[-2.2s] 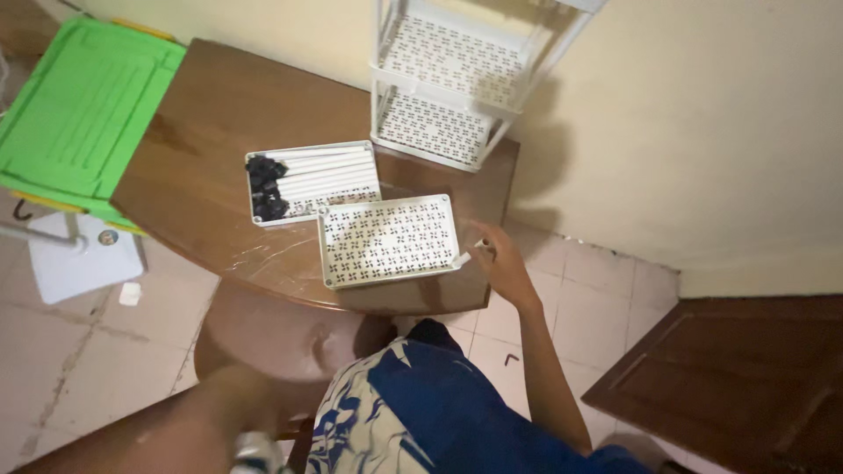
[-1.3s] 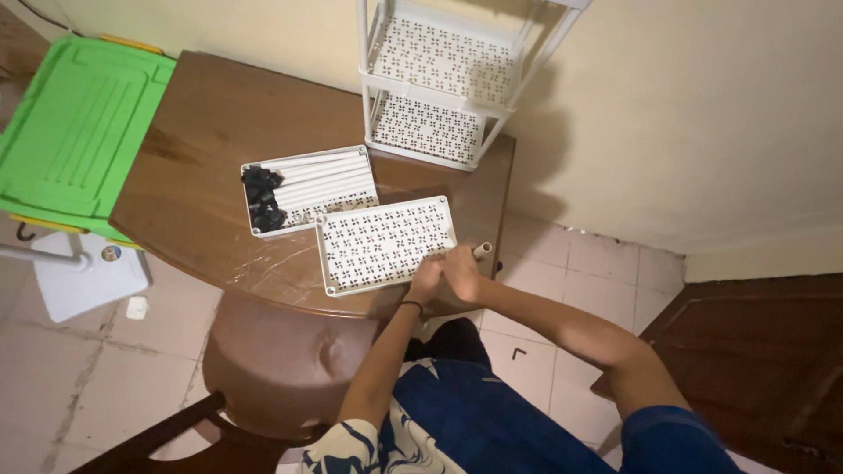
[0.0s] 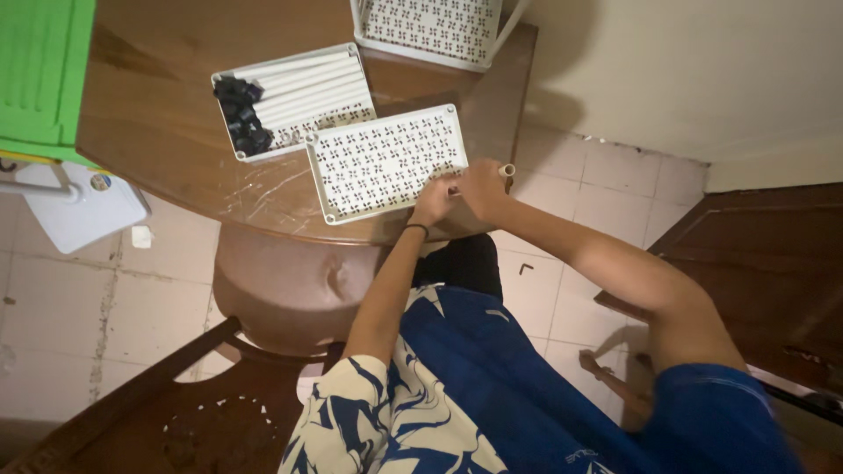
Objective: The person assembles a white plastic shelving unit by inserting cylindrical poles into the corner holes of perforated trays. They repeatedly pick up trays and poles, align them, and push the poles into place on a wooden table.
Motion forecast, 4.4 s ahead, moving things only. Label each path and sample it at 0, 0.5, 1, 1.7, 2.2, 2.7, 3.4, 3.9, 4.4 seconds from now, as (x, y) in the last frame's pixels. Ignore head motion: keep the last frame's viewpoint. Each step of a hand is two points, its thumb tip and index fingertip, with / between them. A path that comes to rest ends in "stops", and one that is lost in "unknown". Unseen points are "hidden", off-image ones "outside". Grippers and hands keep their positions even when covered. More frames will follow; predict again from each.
white perforated tray: (389, 163) (385, 162) (387, 161) (390, 161) (393, 162) (390, 166) (372, 167) (374, 170) (376, 178)
left hand: (459, 196)/(461, 184) (455, 195)/(465, 183) (456, 196)/(463, 186) (459, 195)/(461, 183) (462, 192)/(462, 182) (449, 204)/(453, 185) (304, 185)/(287, 163) (306, 190)/(288, 166) (325, 211)/(295, 187)
right hand: (475, 188)/(477, 188) (481, 192)/(480, 196) (465, 185)/(469, 184) (467, 192)/(469, 189) (468, 185)/(471, 188) (467, 190)/(470, 191) (462, 196)/(462, 197) (456, 193)/(461, 195) (412, 231)/(413, 226)

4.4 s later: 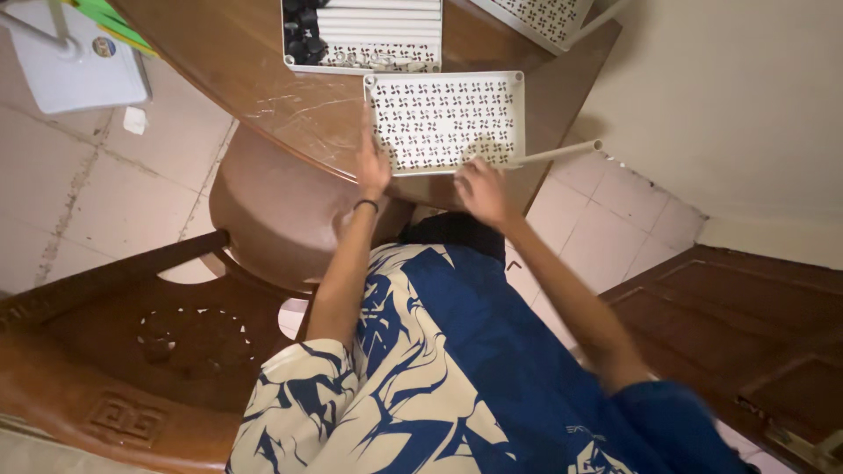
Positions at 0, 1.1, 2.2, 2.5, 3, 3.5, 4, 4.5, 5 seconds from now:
white perforated tray: (445, 122) (465, 120) (464, 117) (464, 118) (469, 117) (469, 111) (456, 114) stops
white plastic pole: (555, 154) (611, 131) (613, 132) (609, 134) (614, 133) (585, 120) stops
left hand: (385, 142)/(365, 108) (512, 171)/(519, 141) (516, 165)/(526, 152) (517, 164)/(525, 152) (510, 169)/(528, 151) (453, 153)/(449, 130) (364, 129)/(355, 115) (379, 138)/(353, 113) (377, 138)/(351, 113)
right hand: (463, 185)/(464, 180) (647, 102)/(637, 118) (629, 99)/(618, 124) (632, 104)/(617, 125) (634, 103)/(620, 123) (519, 162)/(523, 169) (472, 116)/(474, 118) (422, 33)/(420, 29) (417, 26)/(408, 9)

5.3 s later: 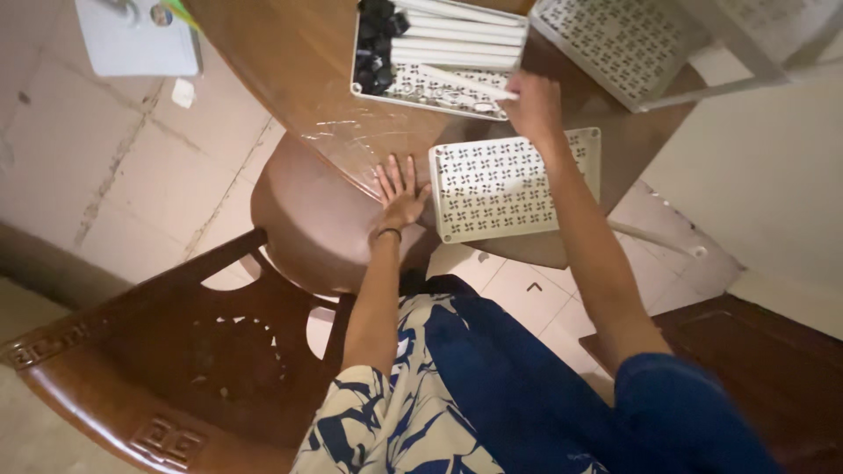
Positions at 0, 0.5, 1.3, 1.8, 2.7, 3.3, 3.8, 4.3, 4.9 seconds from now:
white perforated tray: (515, 186) (515, 186) (525, 188) (540, 152) (554, 154) (572, 169) (562, 157) (552, 162) (549, 164)
white plastic pole: (469, 84) (560, 242) (563, 213) (604, 187) (652, 276) (614, 301) (611, 299) (619, 304) (614, 293)
left hand: (430, 185)/(409, 158) (423, 171)/(405, 147) (452, 186)/(449, 181) (480, 194)/(475, 188) (485, 205)/(480, 189) (531, 248)/(549, 217) (542, 250)/(556, 242) stops
right hand: (503, 100)/(508, 94) (541, 280)/(540, 282) (505, 239)/(514, 226) (560, 204)/(547, 198) (655, 308)/(664, 304) (619, 310)/(626, 309) (611, 311)/(626, 302) (625, 311)/(634, 292) (623, 296)/(632, 285)

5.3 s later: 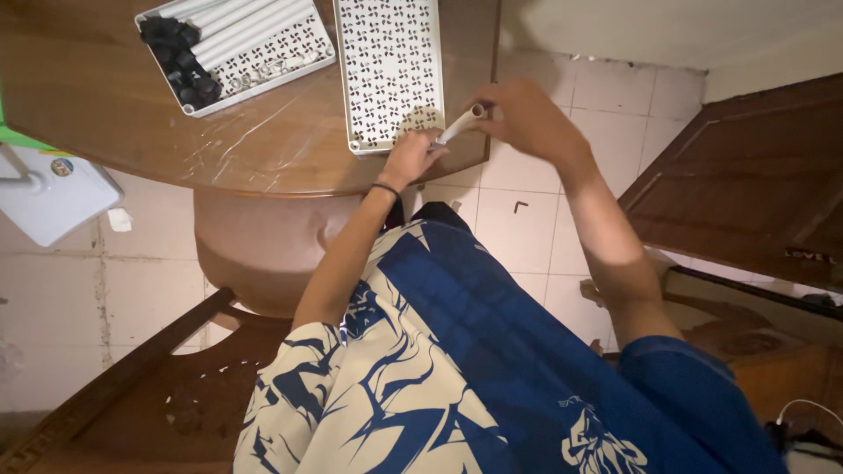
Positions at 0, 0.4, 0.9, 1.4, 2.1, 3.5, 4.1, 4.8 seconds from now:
left hand: (445, 149)/(440, 141) (444, 143)/(437, 143) (446, 146)/(442, 130) (448, 142)/(439, 136) (445, 141)/(438, 131) (434, 144)/(435, 128) (427, 139)/(430, 136) (425, 140)/(433, 137)
right hand: (470, 127)/(473, 110) (473, 124)/(466, 106) (471, 130)/(466, 99) (478, 125)/(468, 104) (474, 135)/(472, 118) (474, 125)/(484, 70) (430, 110)/(443, 120) (464, 78)/(459, 117)

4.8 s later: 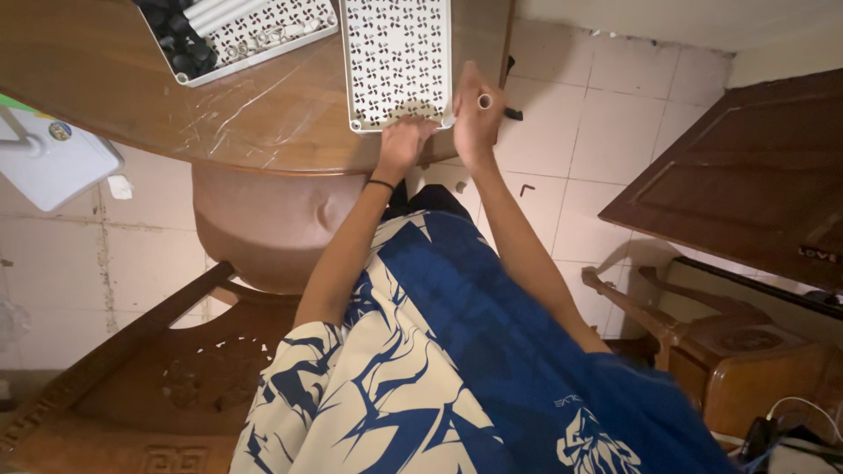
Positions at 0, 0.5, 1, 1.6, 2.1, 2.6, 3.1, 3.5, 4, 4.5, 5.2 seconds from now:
left hand: (428, 129)/(436, 125) (431, 133)/(435, 130) (430, 133)/(438, 131) (439, 128)/(443, 126) (445, 131)/(447, 112) (496, 143)/(491, 110) (508, 105)/(501, 123) (499, 105)/(478, 135) (522, 111)/(489, 127) (451, 140)/(436, 104) (420, 139)/(421, 137)
right hand: (470, 68)/(464, 109) (448, 118)/(447, 101) (451, 137)/(439, 138) (474, 98)/(464, 98) (470, 107)/(487, 73) (462, 156)/(464, 131) (417, 137)/(436, 123) (416, 133)/(433, 126) (420, 133)/(437, 112) (455, 139)/(464, 91) (447, 113)/(459, 135)

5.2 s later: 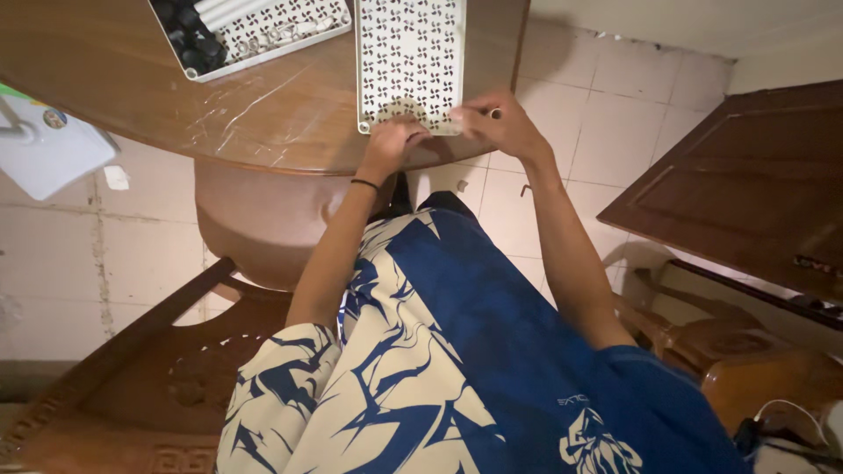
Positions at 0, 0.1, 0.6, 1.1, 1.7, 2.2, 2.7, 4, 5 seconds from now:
white perforated tray: (411, 53) (411, 55) (413, 60) (412, 56) (406, 29) (408, 38) stops
right hand: (456, 110)/(466, 133) (458, 103)/(472, 128) (482, 85)/(482, 115) (494, 77)/(484, 115) (450, 106)/(449, 54) (468, 81)/(462, 103) (490, 70)/(477, 109) (477, 74)/(470, 101) (468, 85)/(469, 116)

